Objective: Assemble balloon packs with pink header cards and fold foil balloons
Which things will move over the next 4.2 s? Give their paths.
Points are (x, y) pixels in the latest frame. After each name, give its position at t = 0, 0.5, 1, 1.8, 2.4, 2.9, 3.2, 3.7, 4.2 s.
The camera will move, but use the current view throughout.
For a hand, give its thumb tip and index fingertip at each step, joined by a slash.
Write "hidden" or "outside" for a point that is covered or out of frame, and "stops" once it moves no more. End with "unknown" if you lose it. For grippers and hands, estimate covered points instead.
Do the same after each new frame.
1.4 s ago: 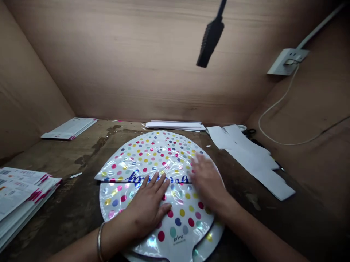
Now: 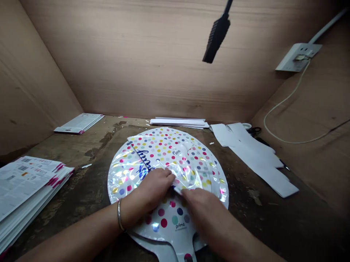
polka-dot happy birthday foil balloon: (165, 164) (163, 208) (163, 190) (156, 172) (160, 172) (157, 171) (152, 172) (160, 167) (165, 179)
right hand: (191, 202)/(183, 195) (199, 204)/(186, 191) (196, 185)/(187, 183) (188, 170)/(191, 175) (183, 177)/(183, 161) (171, 177)/(167, 165) (167, 179)/(164, 166) (176, 160)/(183, 139) (190, 186)/(181, 182)

